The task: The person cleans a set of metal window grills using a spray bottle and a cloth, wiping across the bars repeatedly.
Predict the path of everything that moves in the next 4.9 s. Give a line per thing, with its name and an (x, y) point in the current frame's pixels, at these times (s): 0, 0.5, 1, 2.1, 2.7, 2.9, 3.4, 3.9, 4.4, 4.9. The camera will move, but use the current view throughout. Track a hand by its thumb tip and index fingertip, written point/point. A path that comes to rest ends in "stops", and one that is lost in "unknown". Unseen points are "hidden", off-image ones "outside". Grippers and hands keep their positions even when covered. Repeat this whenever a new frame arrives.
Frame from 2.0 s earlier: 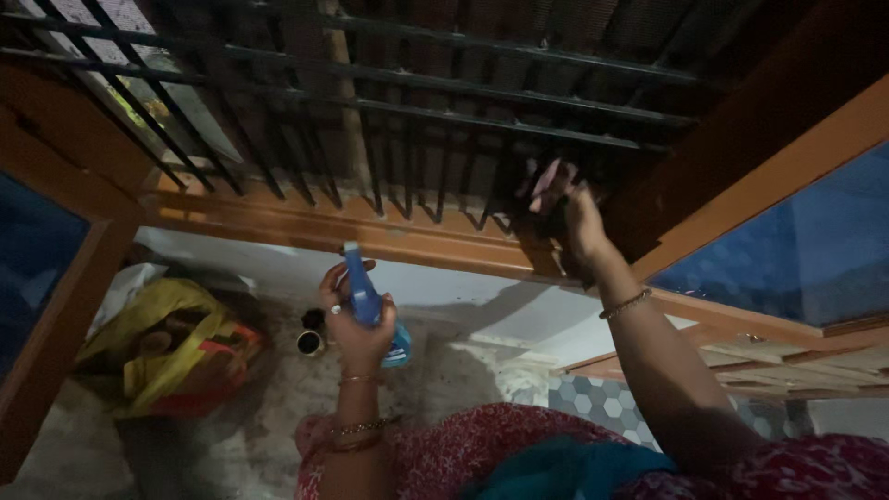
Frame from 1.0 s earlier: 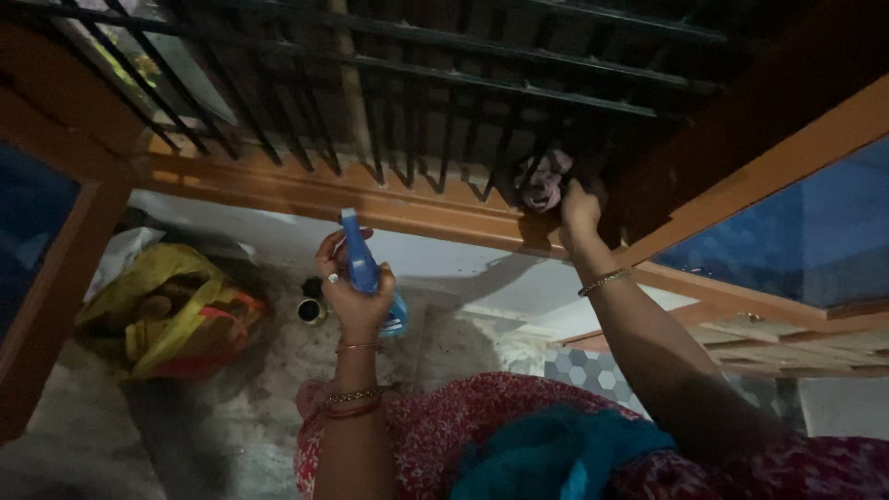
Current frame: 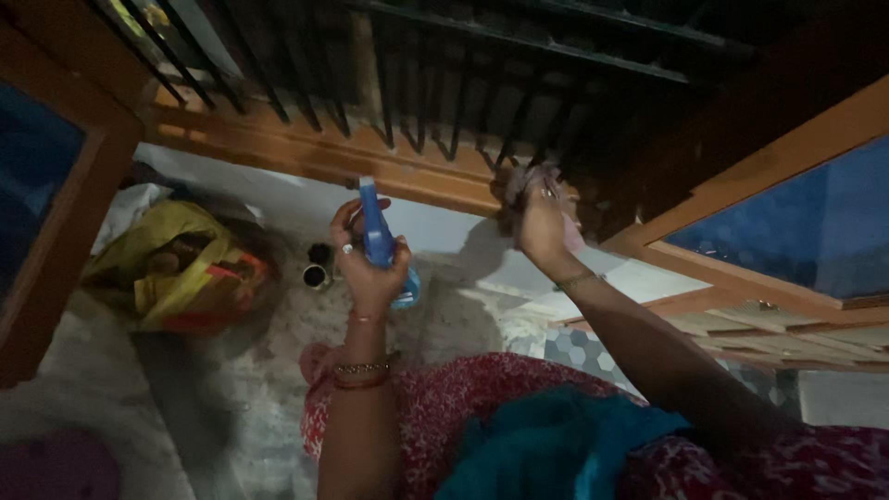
blue spray bottle: (386, 256) (386, 256) (408, 250) (382, 249) (358, 245) (351, 249) (334, 251) (296, 260) (355, 253) (441, 258)
pinkish-purple cleaning cloth: (539, 199) (576, 186) (562, 230) (609, 217) (519, 201) (416, 181) (404, 244) (190, 132) (483, 206) (545, 228)
left hand: (400, 240)/(359, 201) (400, 237)/(357, 200) (421, 235)/(384, 195) (398, 237)/(358, 196) (381, 239)/(330, 196) (376, 245)/(317, 207) (352, 242)/(296, 198) (311, 248)/(259, 220) (368, 214)/(331, 185) (454, 210)/(439, 211)
right hand: (519, 218)/(522, 199) (563, 189)/(585, 170) (562, 245)/(553, 227) (594, 220)/(603, 187) (481, 221)/(479, 204) (381, 197)/(379, 192) (410, 248)/(387, 235) (210, 154)/(179, 129) (484, 200)/(492, 195) (576, 216)/(566, 199)

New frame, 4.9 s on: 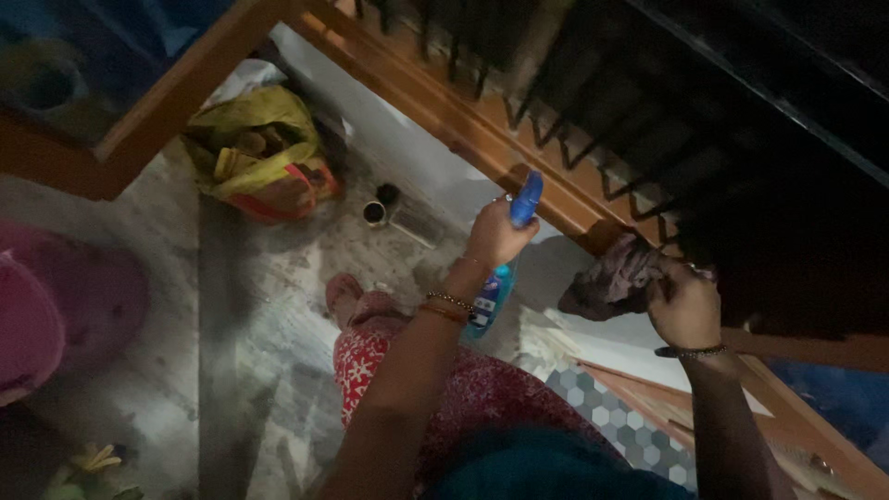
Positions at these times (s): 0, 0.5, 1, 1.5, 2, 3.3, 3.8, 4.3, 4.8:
blue spray bottle: (501, 261) (510, 261) (450, 239) (417, 234) (420, 224) (383, 218) (377, 215) (372, 216) (379, 211)
pinkish-purple cleaning cloth: (618, 278) (628, 308) (502, 195) (541, 240) (537, 167) (313, 30) (393, 71) (326, 42) (463, 150)
left hand: (536, 222)/(519, 216) (539, 218)/(530, 212) (470, 202)/(462, 186) (432, 195)/(414, 160) (432, 186)/(411, 146) (411, 206)/(371, 154) (405, 202)/(366, 150) (399, 205)/(358, 155) (400, 197)/(361, 154)
right hand: (656, 281)/(653, 259) (649, 319)/(650, 297) (511, 208)/(512, 177) (553, 243)/(551, 231) (538, 203)/(535, 178) (323, 58)/(312, 39) (379, 110)/(360, 82) (353, 106)/(326, 60) (464, 155)/(449, 133)

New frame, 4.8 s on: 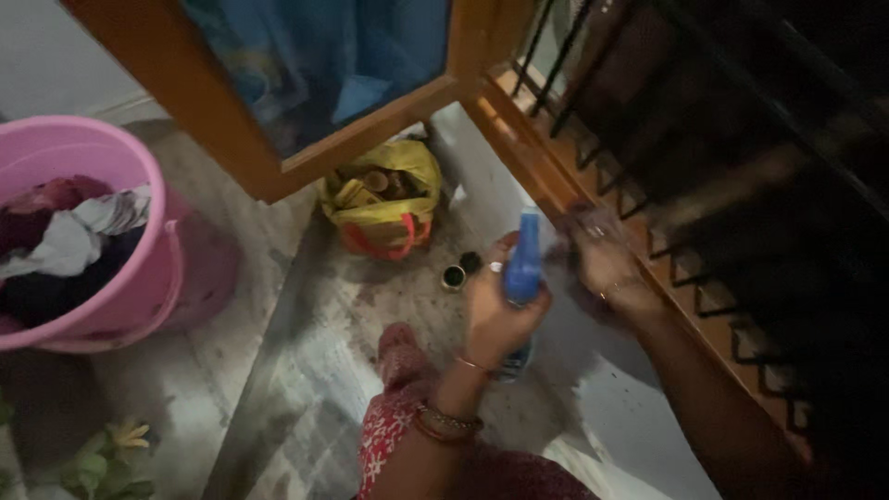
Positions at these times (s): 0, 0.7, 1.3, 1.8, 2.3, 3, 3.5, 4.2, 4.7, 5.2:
blue spray bottle: (520, 292) (561, 310) (583, 328) (596, 337) (620, 369) (690, 440) (680, 418) (642, 395) (640, 398) (649, 391)
pinkish-purple cleaning cloth: (586, 247) (694, 376) (624, 297) (695, 393) (738, 479) (793, 463) (761, 433) (691, 400) (713, 410) (712, 434)
left hand: (544, 287)/(523, 237) (582, 299)/(578, 254) (606, 316)/(603, 272) (616, 330)/(623, 289) (656, 380)/(662, 340) (750, 451)/(727, 423) (730, 424)/(725, 398) (672, 409)/(695, 379) (668, 414)/(694, 384) (680, 408)/(703, 380)
right hand: (586, 252)/(577, 228) (662, 393)/(677, 363) (616, 329)/(621, 301) (662, 401)/(680, 379) (707, 474)/(738, 450) (793, 469)/(838, 452) (751, 436)/(771, 417) (691, 403)/(733, 392) (715, 403)/(753, 388) (697, 438)/(745, 423)

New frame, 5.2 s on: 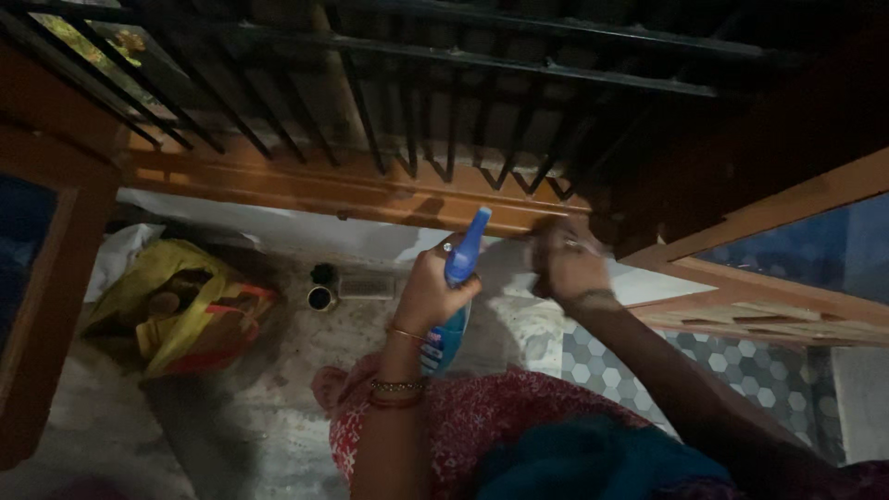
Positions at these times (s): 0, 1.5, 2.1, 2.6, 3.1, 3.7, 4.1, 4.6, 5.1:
blue spray bottle: (453, 289) (457, 303) (460, 299) (458, 298) (465, 296) (456, 301) (438, 308) (437, 310) (423, 311)
pinkish-purple cleaning cloth: (553, 253) (558, 245) (545, 234) (510, 243) (493, 221) (502, 236) (498, 224) (473, 231) (471, 223)
left hand: (479, 280)/(479, 244) (482, 296)/(476, 257) (486, 288)/(482, 253) (485, 291)/(478, 258) (490, 289)/(478, 277) (479, 294)/(469, 260) (462, 300)/(453, 262) (463, 301)/(450, 278) (452, 302)/(440, 276)
right hand: (548, 265)/(563, 226) (565, 228)/(588, 206) (554, 259)/(561, 224) (505, 225)/(517, 190) (499, 203)/(509, 188) (514, 221)/(515, 193) (491, 257)/(502, 202) (472, 248)/(491, 216) (477, 229)/(486, 190)

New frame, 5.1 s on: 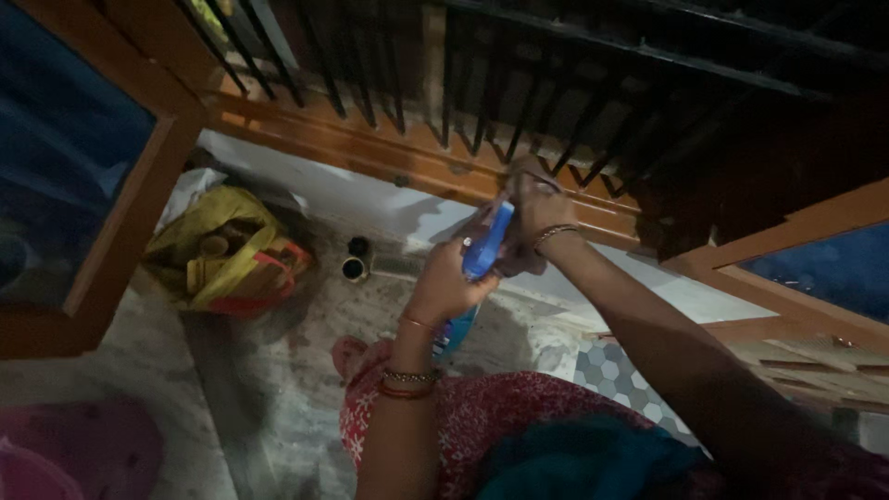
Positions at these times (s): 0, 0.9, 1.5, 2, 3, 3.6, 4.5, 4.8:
blue spray bottle: (469, 281) (477, 281) (457, 283) (446, 282) (458, 266) (442, 275) (465, 280) (448, 274)
pinkish-purple cleaning cloth: (517, 211) (495, 206) (496, 223) (502, 213) (494, 199) (494, 216) (482, 216) (472, 203)
left hand: (500, 276)/(491, 250) (502, 278)/(487, 264) (481, 277)/(471, 262) (472, 281)/(457, 234) (484, 259)/(469, 213) (467, 270)/(453, 235) (490, 279)/(476, 239) (471, 267)/(456, 211)
right hand: (522, 218)/(538, 181) (504, 194)/(514, 163) (507, 190)/(532, 158) (501, 215)/(509, 186) (487, 201)/(497, 164) (487, 203)/(502, 154) (465, 189)/(497, 129) (477, 203)/(496, 153)

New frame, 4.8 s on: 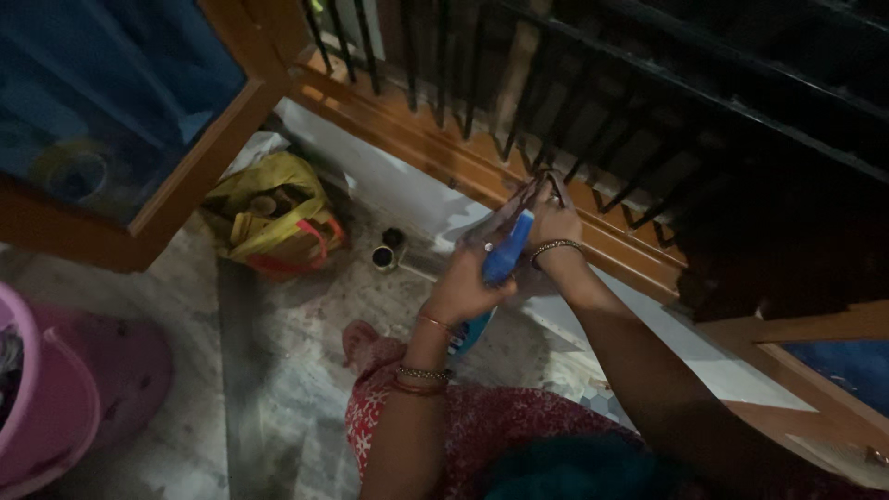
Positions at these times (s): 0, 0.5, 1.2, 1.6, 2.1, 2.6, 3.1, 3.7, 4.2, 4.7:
blue spray bottle: (489, 283) (485, 275) (498, 265) (496, 264) (465, 266) (482, 265) (466, 263) (479, 261) (470, 265) (466, 265)
pinkish-purple cleaning cloth: (517, 222) (531, 211) (499, 204) (488, 198) (494, 213) (526, 199) (471, 197) (476, 188) (472, 184) (503, 205)
left hand: (513, 282)/(509, 225) (510, 272)/(504, 226) (523, 265)/(508, 232) (523, 255)/(504, 232) (495, 256)/(468, 210) (511, 257)/(494, 211) (489, 260)/(471, 245) (502, 256)/(486, 209) (500, 261)/(481, 203) (495, 257)/(473, 214)
right hand: (522, 223)/(550, 180) (515, 243)/(528, 199) (499, 220)/(512, 182) (507, 204)/(519, 167) (517, 190)/(529, 150) (513, 220)/(514, 201) (482, 186)/(495, 177) (480, 178)/(483, 158) (471, 162)/(485, 136) (482, 153)/(489, 133)

